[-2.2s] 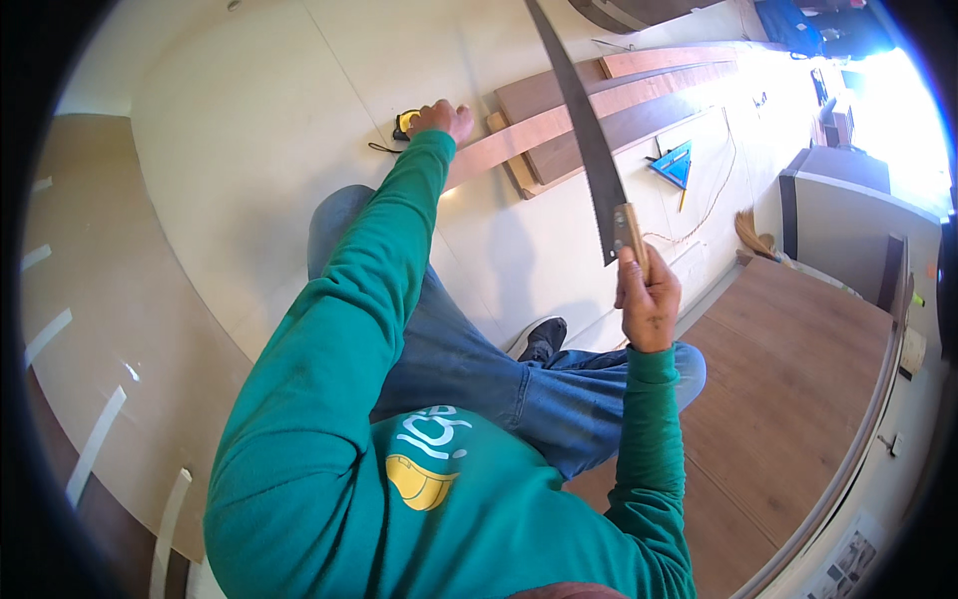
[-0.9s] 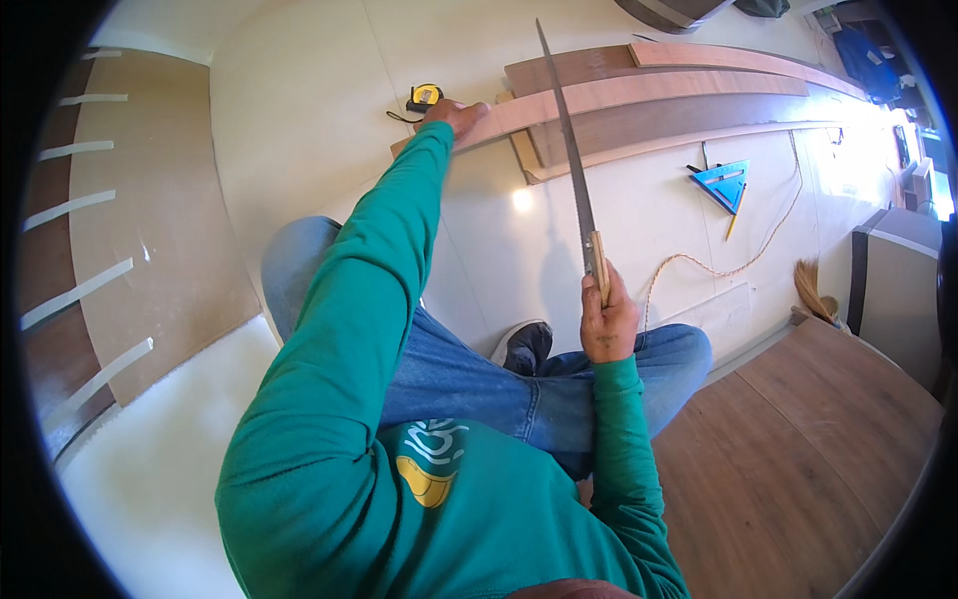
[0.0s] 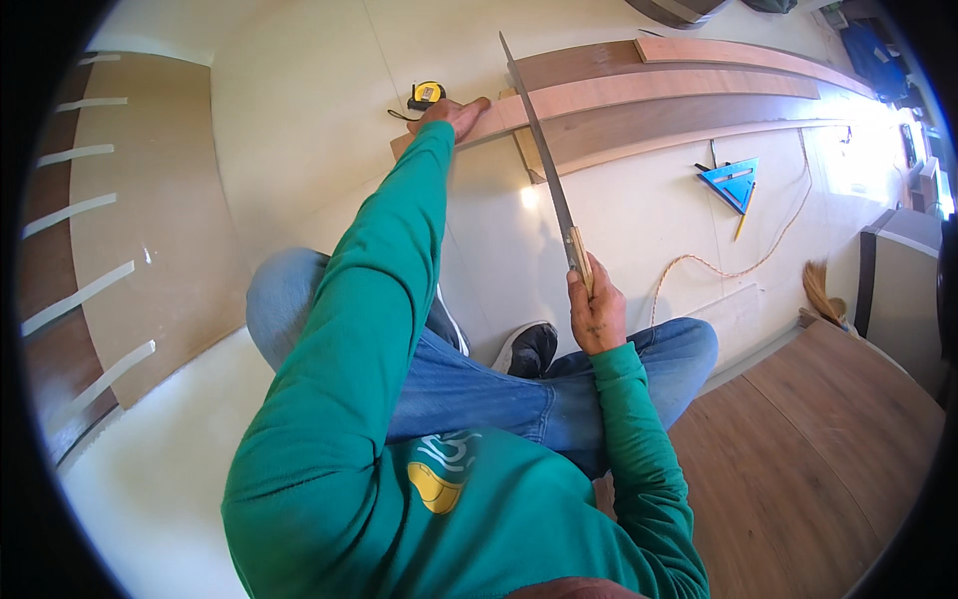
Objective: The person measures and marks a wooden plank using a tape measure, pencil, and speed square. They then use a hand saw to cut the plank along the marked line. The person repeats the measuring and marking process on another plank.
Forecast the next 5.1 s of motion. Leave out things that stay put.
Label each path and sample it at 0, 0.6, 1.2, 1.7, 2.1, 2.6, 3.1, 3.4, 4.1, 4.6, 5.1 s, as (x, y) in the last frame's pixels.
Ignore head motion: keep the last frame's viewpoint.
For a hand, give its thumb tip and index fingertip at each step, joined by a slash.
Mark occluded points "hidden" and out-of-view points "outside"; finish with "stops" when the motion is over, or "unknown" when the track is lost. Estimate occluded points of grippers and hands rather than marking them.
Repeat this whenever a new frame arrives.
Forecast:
hand saw with wooden handle: (551, 174) (538, 171) (535, 173) (535, 185) (530, 177) (528, 173) (530, 185) (523, 159) (529, 183) (531, 180) (520, 155)
right hand: (575, 274)/(584, 251) (564, 274)/(574, 251) (561, 278)/(573, 256) (560, 288)/(572, 264) (553, 280)/(567, 257) (554, 269)/(565, 248) (555, 289)/(568, 265) (549, 264)/(559, 244) (552, 286)/(565, 263) (555, 282)/(567, 261) (544, 248)/(554, 229)

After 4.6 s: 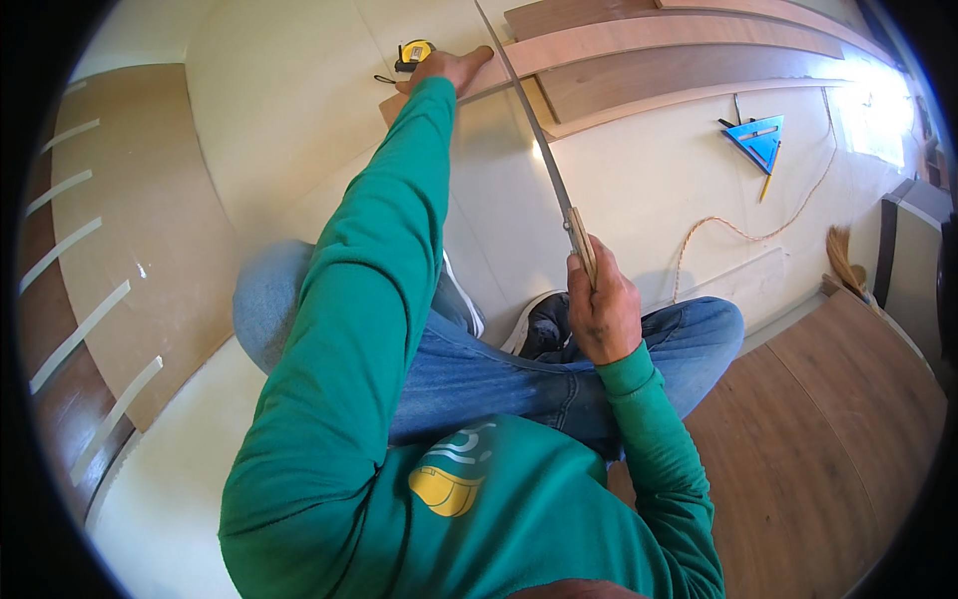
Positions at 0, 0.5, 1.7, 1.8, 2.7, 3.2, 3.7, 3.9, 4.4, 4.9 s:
hand saw with wooden handle: (542, 144) (528, 114) (540, 129) (541, 133) (536, 136) (523, 99) (542, 124) (535, 125) (527, 110) (534, 131)
right hand: (575, 259)/(587, 235) (560, 219)/(571, 197) (572, 235)/(584, 212) (570, 241)/(582, 219) (565, 237)/(576, 218) (553, 193)/(564, 179) (574, 225)/(584, 208) (564, 227)/(574, 209) (553, 206)/(565, 187) (560, 229)/(572, 208)

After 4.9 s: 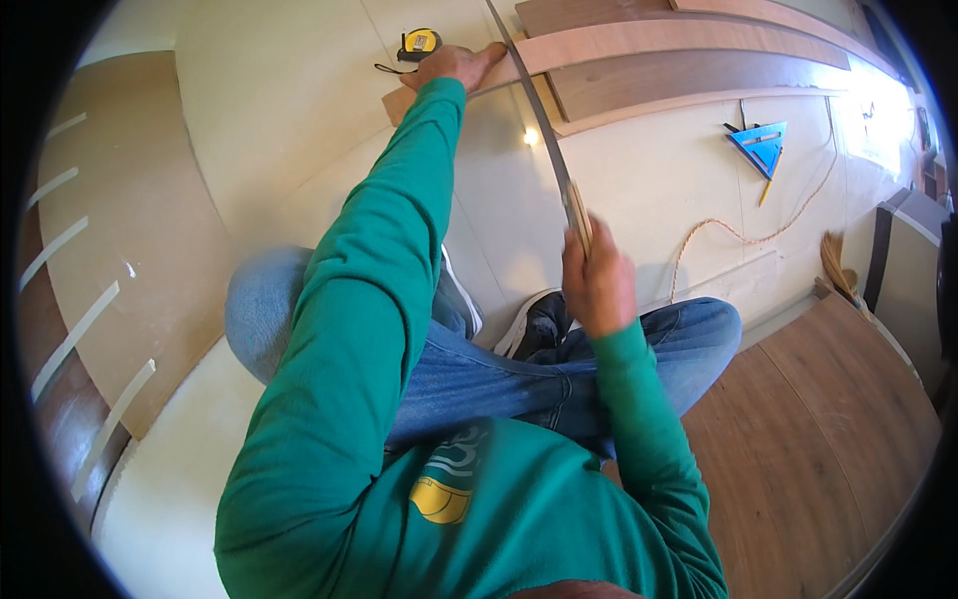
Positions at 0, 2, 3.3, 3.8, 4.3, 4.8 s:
hand saw with wooden handle: (546, 130) (551, 156) (527, 63) (530, 76) (541, 110) (543, 124)
left hand: (504, 50)/(470, 70) (485, 88)/(477, 64) (496, 82)/(492, 58) (494, 85)/(489, 61) (487, 83)/(484, 62) (483, 83)/(480, 61)
right hand: (569, 232)/(581, 211) (581, 286)/(593, 258) (547, 148)/(560, 134) (550, 166)/(566, 151) (563, 213)/(577, 193) (567, 231)/(580, 208)

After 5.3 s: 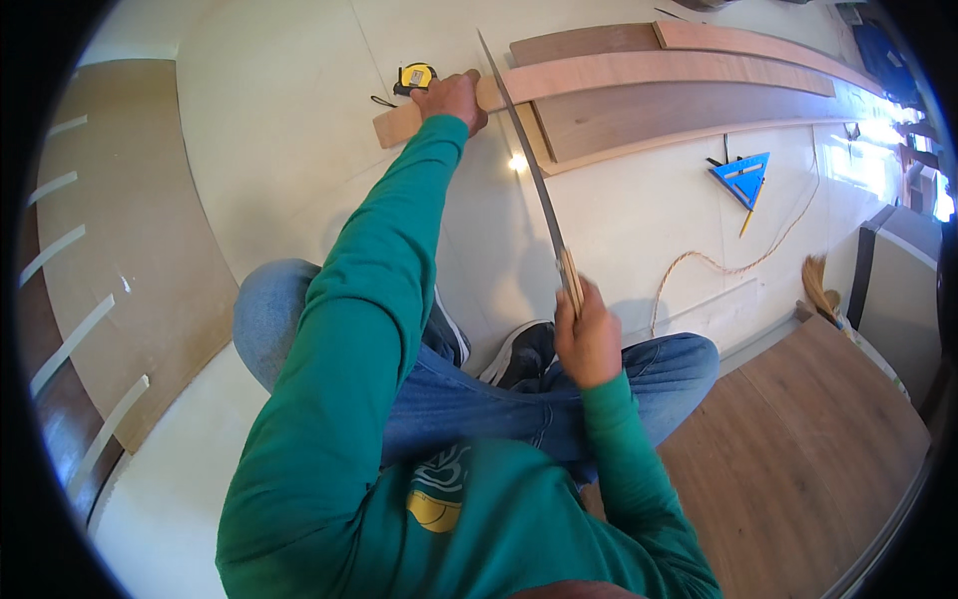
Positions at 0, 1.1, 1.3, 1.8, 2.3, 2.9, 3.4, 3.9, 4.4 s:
hand saw with wooden handle: (539, 180) (518, 110) (514, 87) (514, 80) (514, 74) (510, 77) (529, 131) (519, 92) (516, 72)
long narrow light wooden plank: (614, 69) (622, 66) (625, 68) (627, 69) (628, 70) (627, 68) (627, 72) (628, 71) (636, 72)
left hand: (471, 113)/(471, 90) (478, 105)/(479, 80) (481, 108)/(482, 84) (483, 108)/(484, 85) (486, 107)/(486, 85) (487, 111)/(480, 82) (494, 112)/(485, 89) stops
right hand: (557, 291)/(569, 269) (537, 213)/(552, 202) (531, 178)/(547, 173) (526, 160)/(542, 155) (524, 151)/(540, 147) (520, 155)/(536, 147) (542, 227)/(551, 218) (531, 181)/(544, 173) (527, 154)/(539, 152)

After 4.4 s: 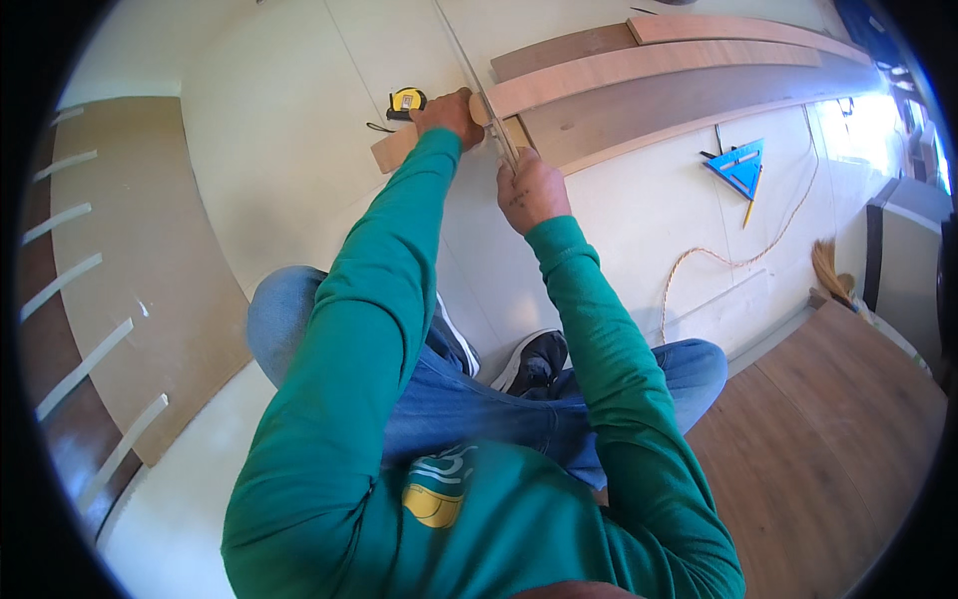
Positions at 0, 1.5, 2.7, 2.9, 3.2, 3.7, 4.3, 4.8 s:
hand saw with wooden handle: (481, 90) (505, 180) (483, 97) (492, 139) (481, 116) (496, 154) (482, 109) (493, 160)
long narrow light wooden plank: (602, 69) (614, 56) (599, 67) (587, 68) (585, 64) (579, 64) (590, 65) (577, 63)
right hand: (503, 167)/(516, 164) (527, 260)/(538, 242) (510, 182)/(524, 179) (522, 234)/(533, 231) (514, 205)/(527, 196) (531, 259)/(543, 246) (513, 200)/(526, 195) (529, 257)/(542, 246)

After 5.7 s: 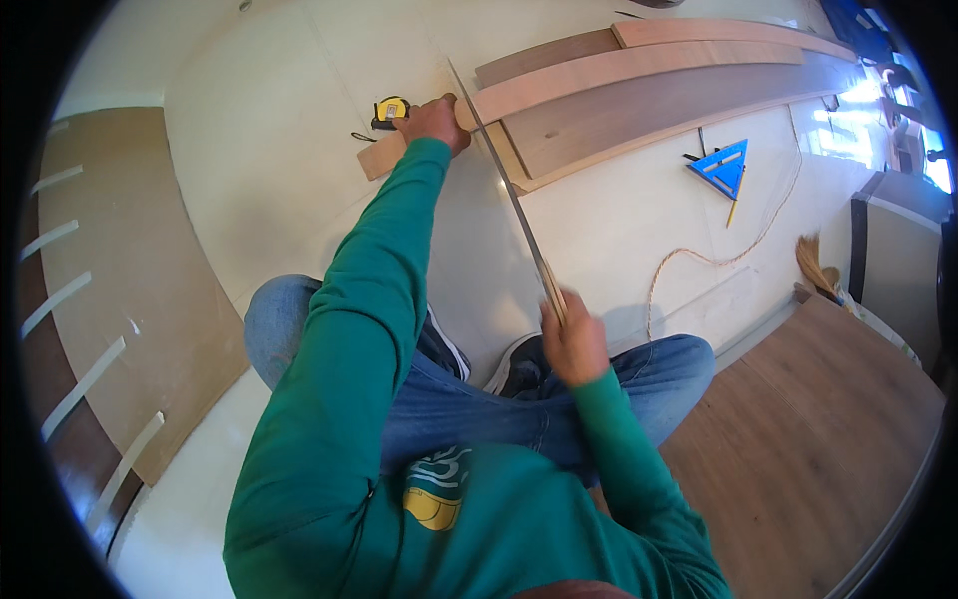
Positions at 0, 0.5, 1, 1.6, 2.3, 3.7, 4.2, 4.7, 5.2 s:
hand saw with wooden handle: (513, 195) (508, 180) (497, 157) (516, 207) (494, 151) (511, 189) (508, 185) (483, 148) (611, 172)
left hand: (458, 138)/(450, 111) (459, 136)/(452, 111) (461, 136)/(455, 109) (449, 131)/(446, 101) (455, 131)/(451, 104) (448, 117)/(446, 98) (447, 118)/(446, 100) (444, 115)/(441, 91) (465, 120)/(447, 78)
right hand: (543, 309)/(554, 296) (540, 286)/(550, 277) (525, 254)/(536, 249) (544, 311)/(555, 289) (519, 237)/(533, 227) (542, 302)/(553, 286) (538, 291)/(549, 281) (507, 240)/(521, 223) (621, 314)/(630, 287)

